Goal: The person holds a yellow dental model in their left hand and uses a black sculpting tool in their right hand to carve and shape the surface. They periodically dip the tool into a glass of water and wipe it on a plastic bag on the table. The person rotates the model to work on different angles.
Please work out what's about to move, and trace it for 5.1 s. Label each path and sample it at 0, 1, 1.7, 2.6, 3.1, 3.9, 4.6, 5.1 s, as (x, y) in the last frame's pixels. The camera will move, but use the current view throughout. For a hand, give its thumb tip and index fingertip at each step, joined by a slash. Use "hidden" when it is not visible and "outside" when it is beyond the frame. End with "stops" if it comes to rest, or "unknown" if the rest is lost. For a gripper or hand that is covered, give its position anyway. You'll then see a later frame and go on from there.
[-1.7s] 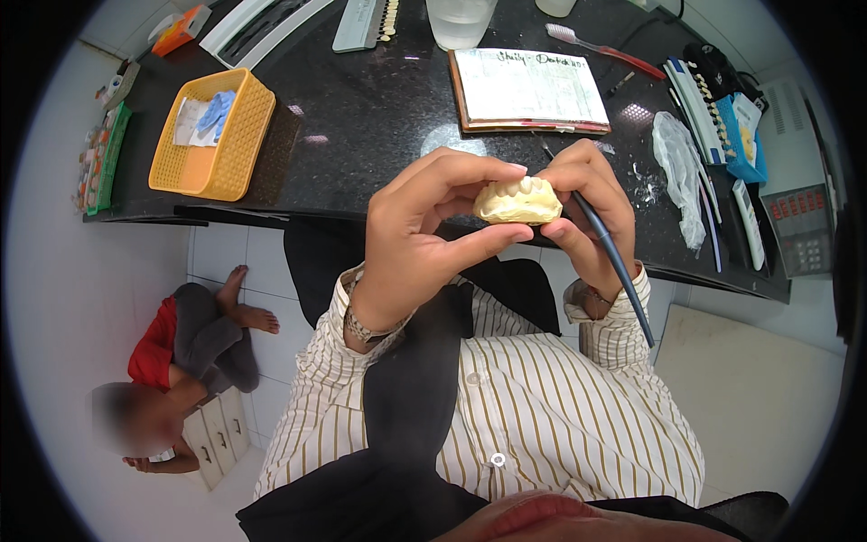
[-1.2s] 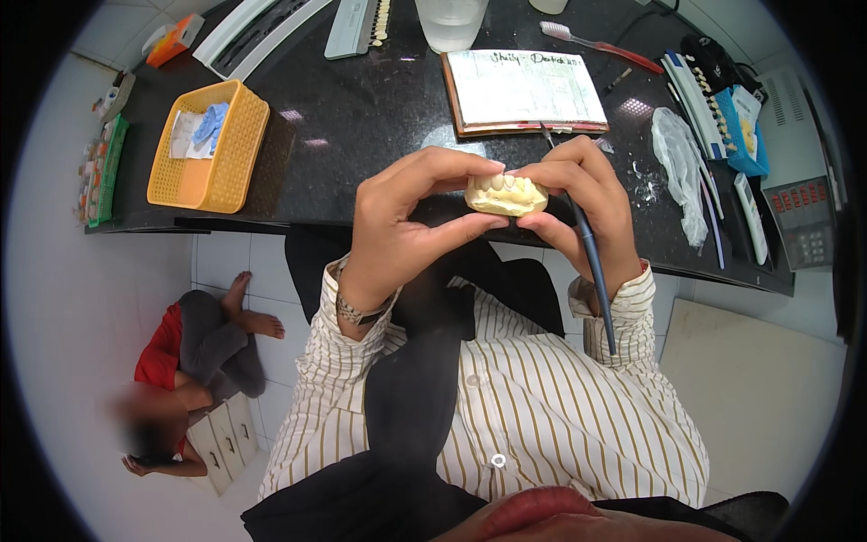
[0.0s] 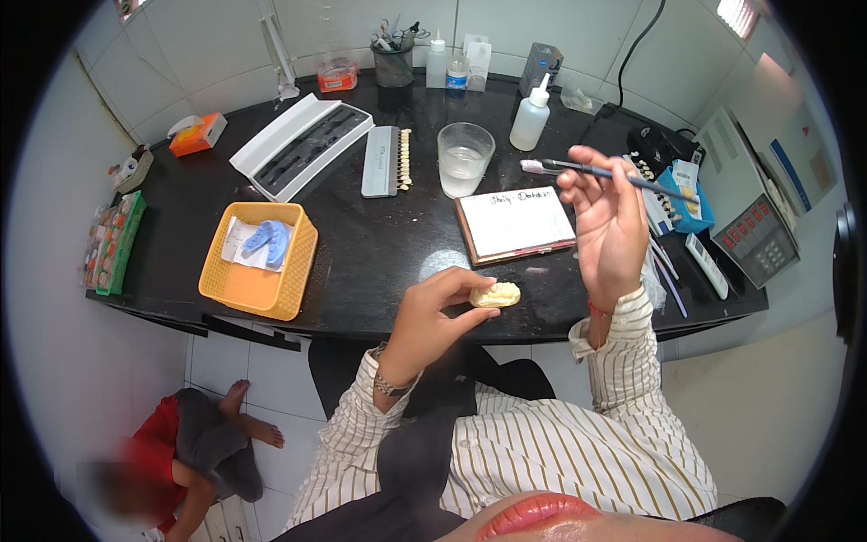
yellow dental model: (496, 294) (495, 297) (472, 289) (471, 289) (473, 290) (468, 288) (480, 291) (491, 297)
black brush-like sculpting tool: (616, 176) (652, 140) (666, 241) (662, 241) (665, 241) (667, 262) (650, 138) (488, 105)
left hand: (493, 313)/(489, 285) (490, 314)/(489, 288) (465, 306)/(456, 275) (464, 306)/(455, 275) (464, 307)/(456, 276) (462, 306)/(453, 274) (477, 309)/(471, 280) (490, 315)/(485, 286)
right hand: (617, 163)/(611, 163) (653, 134)/(645, 131) (654, 238)/(656, 235) (650, 236)/(654, 237) (650, 238)/(657, 236) (650, 258)/(651, 258) (620, 143)/(611, 133) (481, 129)/(480, 119)

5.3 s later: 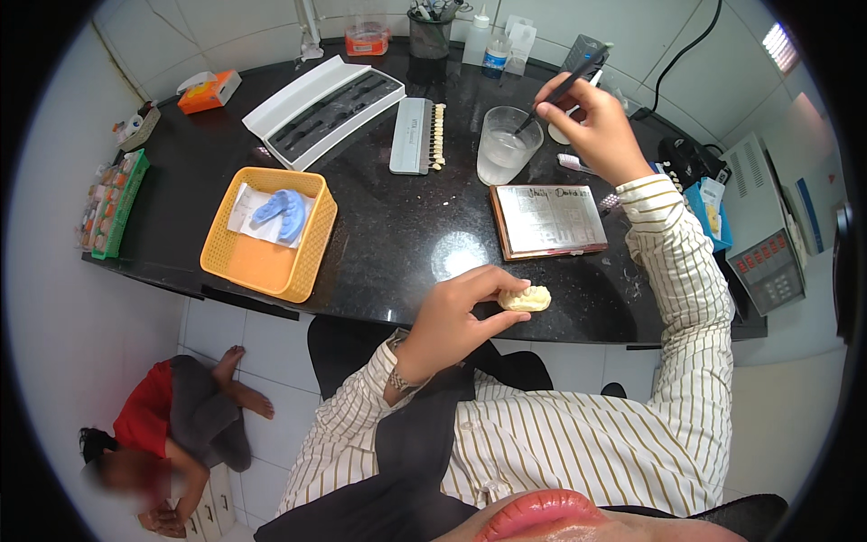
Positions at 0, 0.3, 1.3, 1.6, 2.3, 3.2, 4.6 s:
yellow dental model: (526, 298) (521, 297) (489, 285) (489, 284) (485, 281) stops
black brush-like sculpting tool: (559, 89) (644, 121) (685, 279) (682, 279) (705, 311) (705, 310) (686, 282)
left hand: (521, 317)/(520, 287) (506, 314)/(508, 286) (482, 304)/(471, 270) (482, 303)/(473, 269) (479, 300)/(470, 267) (474, 297)/(467, 265) (474, 293)/(467, 263)
right hand: (544, 112)/(544, 102) (640, 123)/(631, 119) (669, 275)/(668, 278) (668, 275)/(667, 277) (696, 303)/(695, 303) (697, 298)/(697, 302) (665, 281)/(672, 275)

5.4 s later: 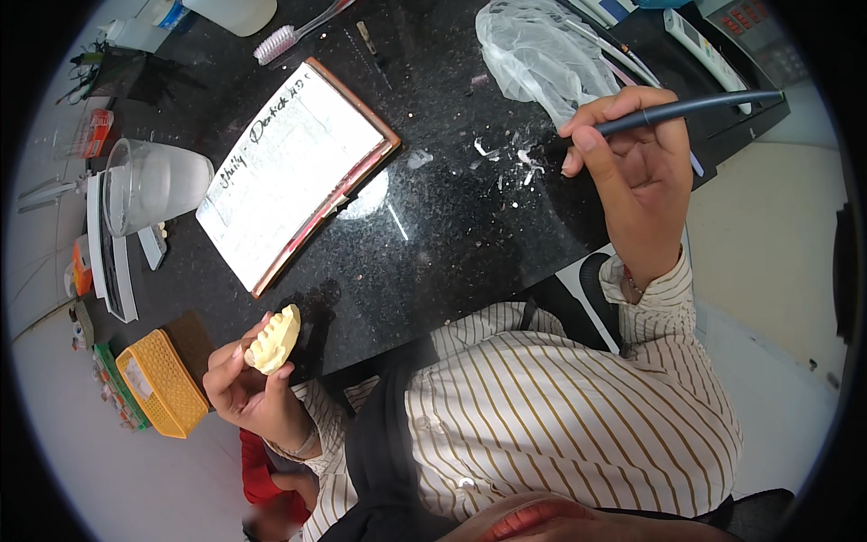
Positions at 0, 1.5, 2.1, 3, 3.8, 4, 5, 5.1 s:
black brush-like sculpting tool: (657, 115) hidden (666, 145) (666, 151) (661, 164) stops

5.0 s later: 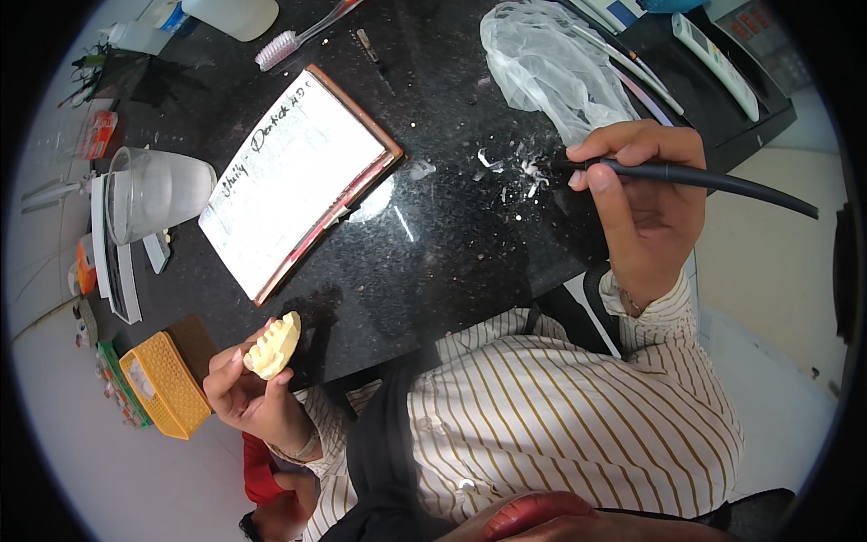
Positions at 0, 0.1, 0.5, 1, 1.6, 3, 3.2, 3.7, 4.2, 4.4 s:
yellow dental model: (274, 346) (274, 345) (275, 347) (272, 346) (274, 341) (299, 342) stops
black brush-like sculpting tool: (679, 173) (677, 174) (670, 176) (678, 166) (674, 162) (56, 130) (110, 97) (98, 141) (100, 141) (87, 124)
left hand: (288, 373)/(236, 357) (288, 374)/(236, 357) (289, 374)/(236, 358) (287, 374)/(235, 358) (289, 367)/(237, 354) (318, 360)/(282, 331) (319, 367)/(286, 335) stops
right hand: (594, 171)/(624, 146) (591, 170)/(621, 146) (583, 171)/(610, 147) (595, 167)/(622, 143) (595, 158)/(618, 139) (82, 174)/(80, 154) (127, 124)/(128, 107) (122, 159)/(116, 158) (119, 151)/(107, 162) (112, 145)/(99, 143)

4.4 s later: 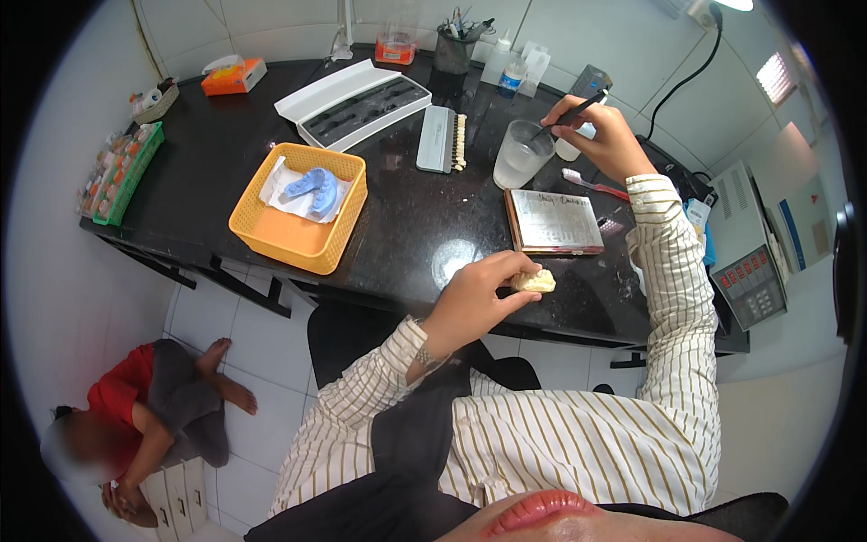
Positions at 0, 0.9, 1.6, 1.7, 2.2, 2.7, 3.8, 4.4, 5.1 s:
yellow dental model: (534, 280) (529, 280) (512, 271) (505, 270) (504, 268) (502, 269) (497, 268) (498, 270) (494, 278)
black brush-like sculpting tool: (568, 117) (727, 271) (672, 281) (667, 280) (692, 294) (688, 300) (689, 302) (687, 303) (675, 289)
left hand: (538, 298)/(535, 273) (524, 296)/(522, 271) (502, 284)/(501, 256) (498, 283)/(497, 255) (497, 282)/(496, 253) (495, 282)/(493, 253) (493, 281)/(488, 253) (491, 283)/(489, 255) (490, 294)/(483, 260)
right hand: (558, 134)/(556, 124) (719, 260)/(721, 258) (659, 275)/(664, 273) (656, 275)/(661, 274) (683, 282)/(682, 284) (675, 293)/(682, 293) (677, 291)/(681, 296) (684, 297)/(680, 296) (649, 293)/(662, 283)

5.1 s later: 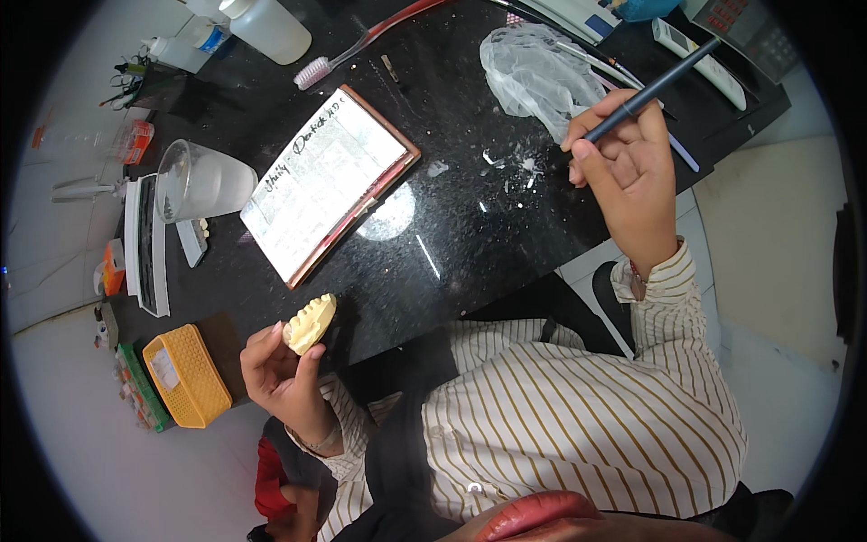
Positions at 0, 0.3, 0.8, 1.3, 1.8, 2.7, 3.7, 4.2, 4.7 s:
yellow dental model: (310, 324) (309, 329) (307, 332) (306, 333) (305, 333) (303, 332) (304, 324) (319, 309) (326, 305)
black brush-like sculpting tool: (634, 103) (638, 109) (633, 117) (631, 115) (630, 116) (642, 128) (631, 107) (693, 132) (580, 84)
left hand: (320, 343)/(274, 331) (319, 352)/(272, 336) (314, 358)/(270, 339) (315, 357)/(266, 339) (315, 354)/(264, 339) (313, 359)/(263, 338) (312, 347)/(268, 330) (327, 331)/(290, 312) (330, 324)/(304, 302)
right hand: (580, 142)/(599, 105) (586, 143)/(604, 109) (585, 148)/(604, 112) (583, 143)/(603, 108) (577, 147)/(598, 113) (589, 149)/(614, 115) (582, 126)/(608, 103) (662, 114)/(659, 107) (586, 98)/(596, 80)

